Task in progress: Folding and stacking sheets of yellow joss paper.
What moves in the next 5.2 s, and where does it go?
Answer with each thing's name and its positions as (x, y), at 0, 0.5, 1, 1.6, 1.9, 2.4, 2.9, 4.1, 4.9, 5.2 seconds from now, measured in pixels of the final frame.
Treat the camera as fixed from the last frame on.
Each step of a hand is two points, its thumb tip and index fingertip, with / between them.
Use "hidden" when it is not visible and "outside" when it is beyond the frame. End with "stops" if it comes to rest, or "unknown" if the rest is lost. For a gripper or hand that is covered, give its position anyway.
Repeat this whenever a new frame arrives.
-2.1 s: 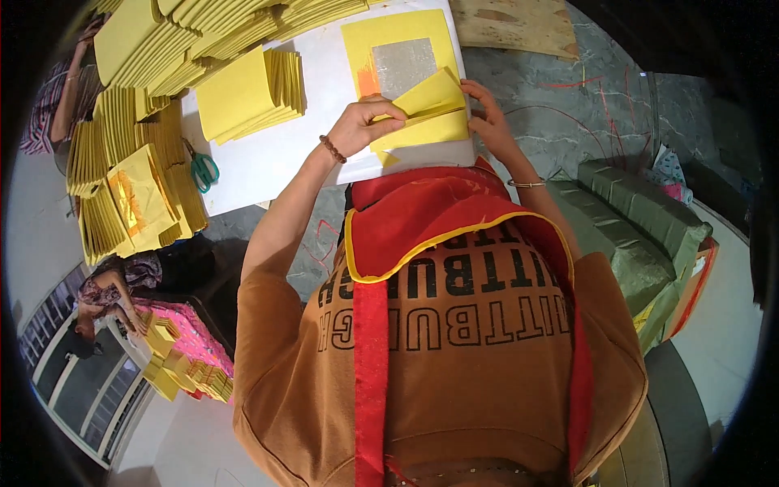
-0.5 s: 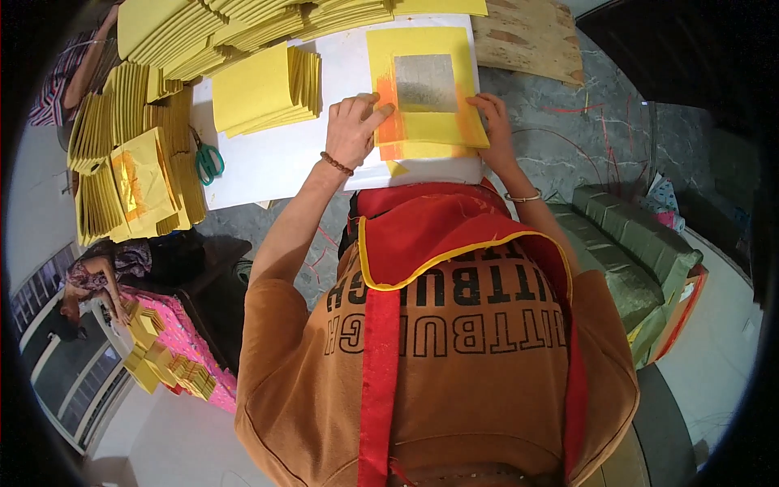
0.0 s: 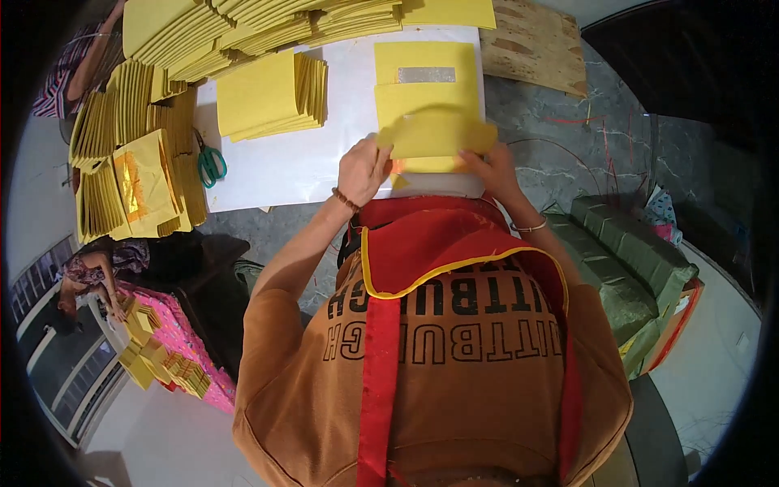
yellow joss paper sheets with silver foil: (435, 124) (428, 116) (429, 116) (429, 115) (421, 112) (266, 98) (274, 100) (254, 95) stops
stack of unfolded yellow joss paper: (426, 71) (426, 71) (426, 71) (426, 71) (426, 71) (426, 71) (426, 71) (423, 107) stops
left hand: (391, 151)/(389, 146) (388, 120)/(379, 117) (436, 140)/(438, 107) (433, 143)/(438, 111) (415, 125)/(427, 98) (255, 123)/(270, 93) (266, 133)/(282, 97) (397, 165)/(401, 147) (381, 155)/(391, 141) (379, 163)/(394, 144)
right hand: (461, 157)/(462, 140) (461, 127)/(467, 110) (458, 127)/(467, 110) (438, 138)/(448, 107) (454, 110)/(464, 89) (485, 110)/(478, 100) (475, 124)/(476, 107) (470, 137)/(465, 131) (478, 138)/(475, 126) (475, 134)/(478, 118)

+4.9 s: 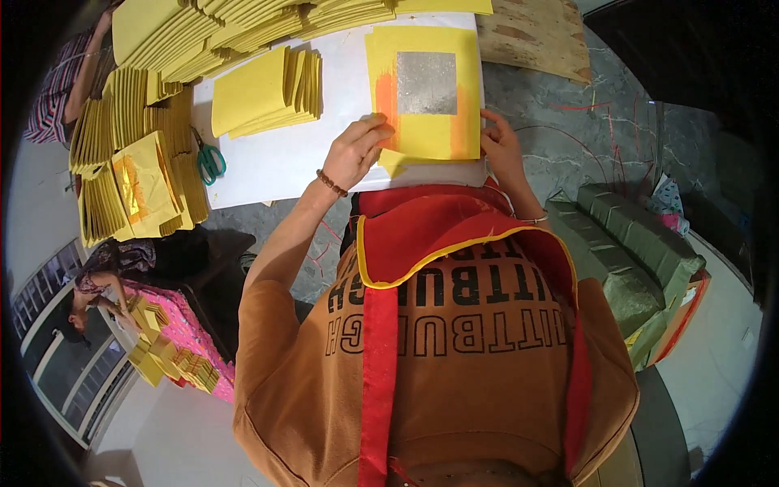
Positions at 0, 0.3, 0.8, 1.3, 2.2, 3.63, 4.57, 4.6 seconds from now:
stack of unfolded yellow joss paper: (425, 93) (424, 93) (421, 97) (428, 91) (443, 98) (432, 103) (432, 153) (432, 153)
left hand: (379, 145)/(388, 131) (377, 153)/(392, 134) (380, 119)/(358, 94) (404, 100)/(386, 94) (420, 110)/(392, 72) (376, 137)/(367, 115) (410, 158)/(423, 146) (411, 156)/(421, 145)
right hand: (478, 126)/(475, 113) (475, 121)/(478, 105) (472, 128)/(476, 109) (471, 129)/(476, 108) (488, 126)/(492, 108) (460, 106)/(454, 101) (482, 119)/(480, 106) (482, 123)/(478, 112)

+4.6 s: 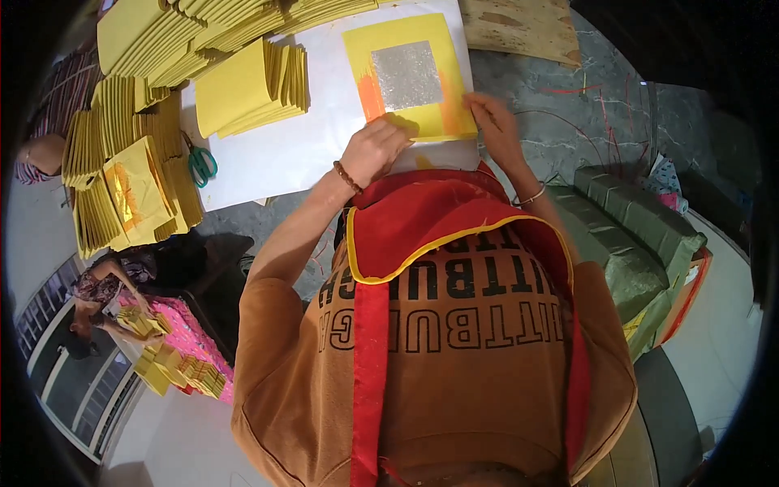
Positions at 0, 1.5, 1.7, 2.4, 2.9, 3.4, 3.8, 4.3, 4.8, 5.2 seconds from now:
yellow joss paper sheets with silver foil: (405, 79) (410, 89) (410, 88) (410, 85) (416, 99) (409, 99) (408, 97) (409, 95) (409, 95) (420, 89)
left hand: (402, 144)/(412, 131) (399, 117)/(401, 117) (399, 117)/(402, 117) (403, 137)/(405, 108) (367, 141)/(390, 124) (374, 110)/(368, 113) (371, 105)/(354, 96) (423, 125)/(415, 91) (421, 122)/(424, 95) (404, 111)/(416, 82)
right hand: (472, 106)/(467, 96) (469, 118)/(463, 106) (460, 121)/(461, 105) (463, 118)/(461, 106) (466, 121)/(459, 106) (451, 110)/(452, 92) (449, 109)/(454, 82) (422, 121)/(420, 89) (434, 106)/(429, 81) (504, 67)/(482, 54)

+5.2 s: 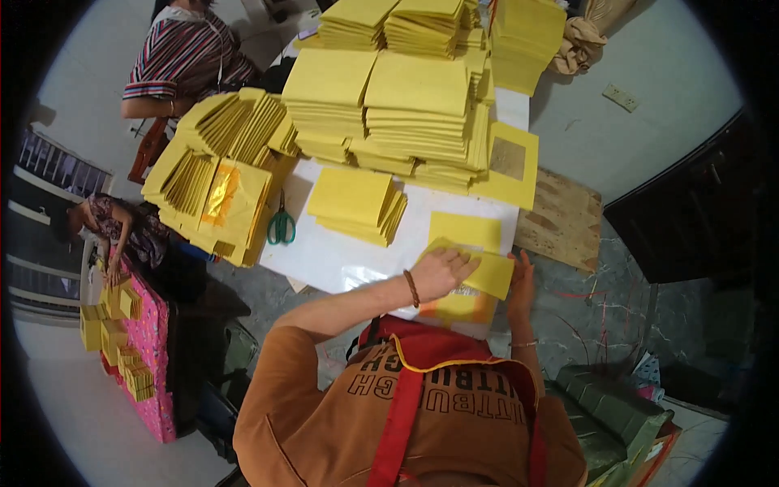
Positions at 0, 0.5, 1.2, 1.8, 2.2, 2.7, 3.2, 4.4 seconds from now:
yellow joss paper sheets with silver foil: (472, 267) (348, 195) (355, 206) (356, 199) (348, 193) stops
stack of unfolded yellow joss paper: (465, 236) (465, 236) (465, 236) (465, 236) (465, 236) (456, 266) stops
left hand: (454, 278)/(471, 261) (334, 208)/(352, 191) (350, 237)/(368, 213) (340, 233)/(361, 205) (388, 252)/(400, 223) (439, 304)/(451, 280) (441, 298)/(441, 289) (437, 283)/(435, 284)
right hand: (530, 267)/(518, 253) (459, 246)/(460, 232) (366, 239)/(397, 220) (445, 239)/(450, 224) (503, 294)/(506, 282) (484, 290)/(492, 277) (492, 283)/(493, 273) (478, 292)/(487, 274)

